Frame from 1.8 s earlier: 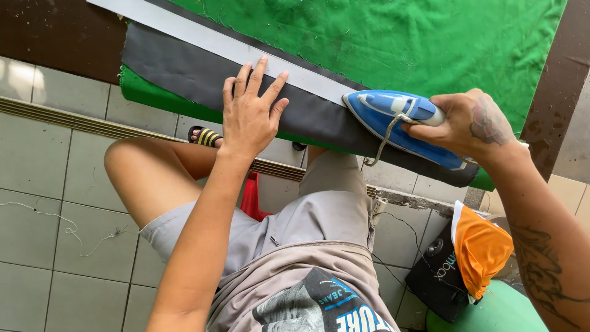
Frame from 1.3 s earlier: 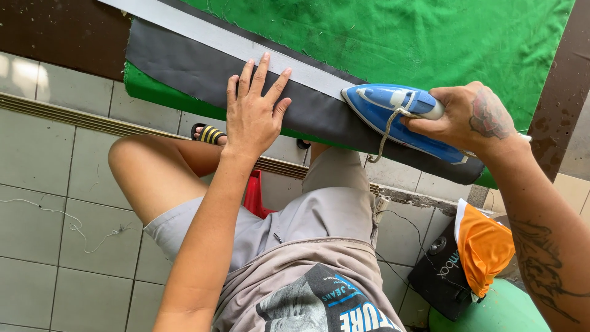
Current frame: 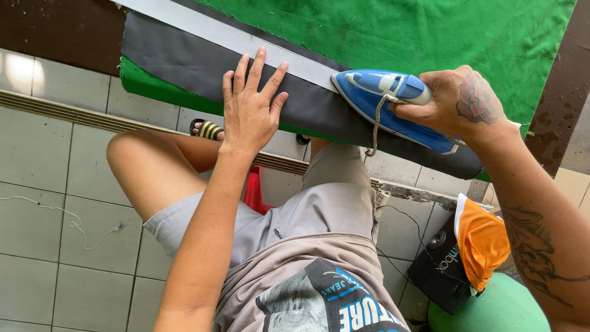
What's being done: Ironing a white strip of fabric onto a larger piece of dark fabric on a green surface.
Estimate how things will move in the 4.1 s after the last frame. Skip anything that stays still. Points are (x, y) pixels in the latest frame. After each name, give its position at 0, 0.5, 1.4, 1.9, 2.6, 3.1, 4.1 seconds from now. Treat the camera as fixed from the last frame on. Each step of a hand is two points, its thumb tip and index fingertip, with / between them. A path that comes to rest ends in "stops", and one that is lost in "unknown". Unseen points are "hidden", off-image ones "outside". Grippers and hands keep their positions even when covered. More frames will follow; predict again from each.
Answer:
blue and white clothes iron: (391, 104) (392, 104) (387, 103) (382, 98) (377, 96) (378, 95) (423, 112)
left hand: (285, 92)/(286, 63) (284, 93)/(287, 63) (284, 93)/(281, 62) (283, 93)/(277, 63) (282, 92)/(273, 63) stops
right hand: (396, 108)/(429, 112) (397, 107)/(425, 113) (394, 102)/(424, 105) (388, 100)/(407, 101) (385, 97)/(408, 100) (387, 96)/(408, 99) (437, 116)/(467, 122)

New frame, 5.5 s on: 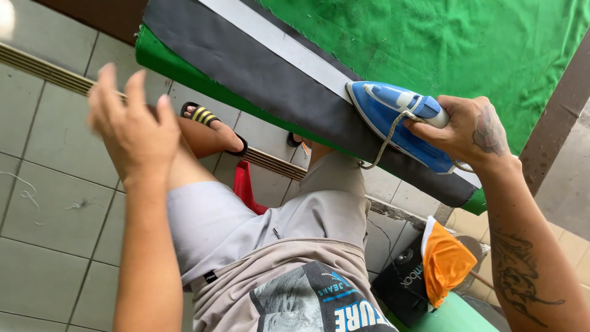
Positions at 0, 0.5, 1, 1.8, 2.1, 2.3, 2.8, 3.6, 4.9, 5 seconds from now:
blue and white clothes iron: (400, 122) (394, 116) (386, 110) (368, 100) (365, 96) (363, 96) (374, 104) (355, 91) (311, 69) (308, 67)
left hand: (162, 98)/(141, 76) (142, 126)/(105, 115) (140, 123)/(110, 114) (127, 127)/(106, 121) (127, 128)/(105, 125) (127, 127)/(106, 126) (130, 130)/(106, 129) (132, 124)/(107, 125) (134, 121)/(111, 123) (135, 121)/(111, 122)
right hand: (409, 122)/(441, 132) (401, 118)/(437, 128) (393, 111)/(427, 122) (382, 102)/(402, 112) (379, 98)/(399, 105) (375, 98)/(395, 105) (388, 106)/(410, 116) (367, 93)/(384, 99) (319, 66)/(356, 74) (315, 64)/(351, 72)

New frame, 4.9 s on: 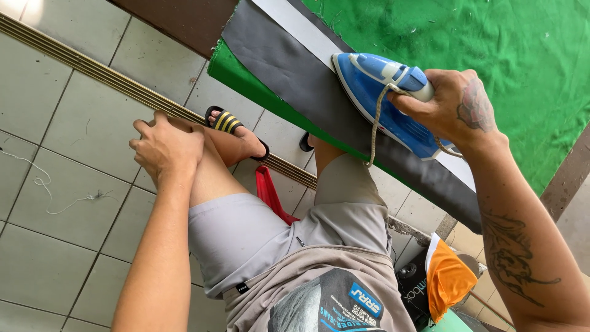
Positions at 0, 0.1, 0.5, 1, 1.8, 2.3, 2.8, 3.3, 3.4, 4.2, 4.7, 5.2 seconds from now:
blue and white clothes iron: (386, 99) (383, 97) (372, 87) (361, 75) (346, 64) (330, 54) (318, 43) (303, 32) (300, 29) (276, 17) (271, 10) (275, 18)
left hand: (191, 126)/(168, 126) (192, 126)/(168, 125) (189, 124)/(168, 127) (190, 126)/(168, 127) (196, 114)/(163, 127) (185, 121)/(163, 126) (178, 123)/(164, 126) (178, 121)/(164, 127) (179, 122)/(165, 127) (179, 121)/(164, 127) (178, 131)/(163, 129) (188, 118)/(159, 130)
right hand: (395, 97)/(432, 108) (392, 95)/(428, 106) (380, 82)/(413, 96) (368, 70)/(407, 84) (350, 54)/(382, 71) (331, 43)/(363, 60) (318, 50)/(333, 44) (303, 19)/(328, 31) (299, 17)/(322, 29) outside/(289, 12) outside (270, 1)/(291, 18)

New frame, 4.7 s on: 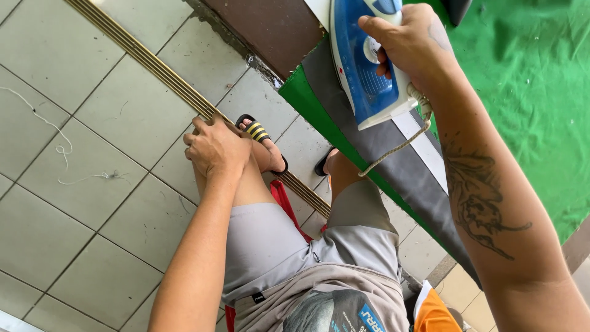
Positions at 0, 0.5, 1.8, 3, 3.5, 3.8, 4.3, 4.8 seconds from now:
blue and white clothes iron: (369, 53) (369, 61) (379, 80) (423, 123) (403, 100) (398, 91) (387, 76) (380, 65)
left hand: (235, 133)/(220, 129) (247, 124)/(217, 128) (242, 138)/(221, 128) (242, 137)/(223, 128) (240, 138)/(220, 128) (245, 134)/(221, 129) stops
right hand: (362, 20)/(382, 41) (368, 47)/(385, 64) (375, 69)/(384, 74) (421, 124)/(432, 131) (402, 99)/(409, 103) (398, 83)/(414, 90) (386, 66)/(393, 72) (381, 53)/(386, 60)

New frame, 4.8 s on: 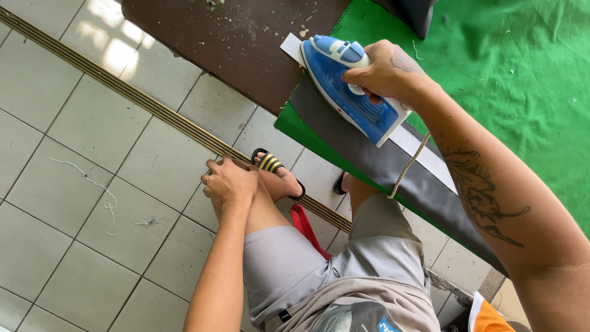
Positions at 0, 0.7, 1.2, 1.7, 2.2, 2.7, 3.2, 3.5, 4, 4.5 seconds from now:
blue and white clothes iron: (348, 87) (355, 99) (352, 100) (350, 90) (355, 99) (355, 102) (348, 95) (345, 93) (402, 125) (379, 112)
right hand: (347, 77)/(353, 82) (353, 91)/(360, 95) (351, 95)/(356, 97) (344, 81)/(359, 88) (348, 88)/(365, 98) (340, 87)/(359, 100) (332, 81)/(353, 94) (331, 77)/(355, 89) (399, 123)/(419, 127) (382, 108)/(398, 113)

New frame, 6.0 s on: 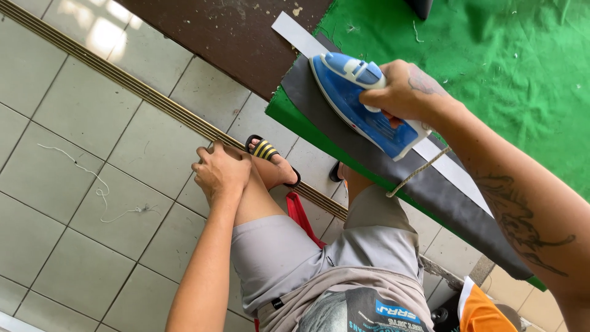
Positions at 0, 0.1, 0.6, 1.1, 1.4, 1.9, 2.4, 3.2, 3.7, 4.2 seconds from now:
blue and white clothes iron: (364, 102) (357, 95) (348, 75) (353, 80) (349, 73) (342, 68) (343, 68) (345, 75) (350, 79) (352, 81)
right hand: (365, 100)/(366, 102) (360, 93)/(360, 94) (346, 65)/(359, 75) (347, 67)/(358, 78) (348, 64)/(358, 71) (333, 60)/(344, 56) (333, 61)/(345, 62) (332, 60)/(350, 73) (329, 53)/(352, 70) (332, 62)/(356, 78)

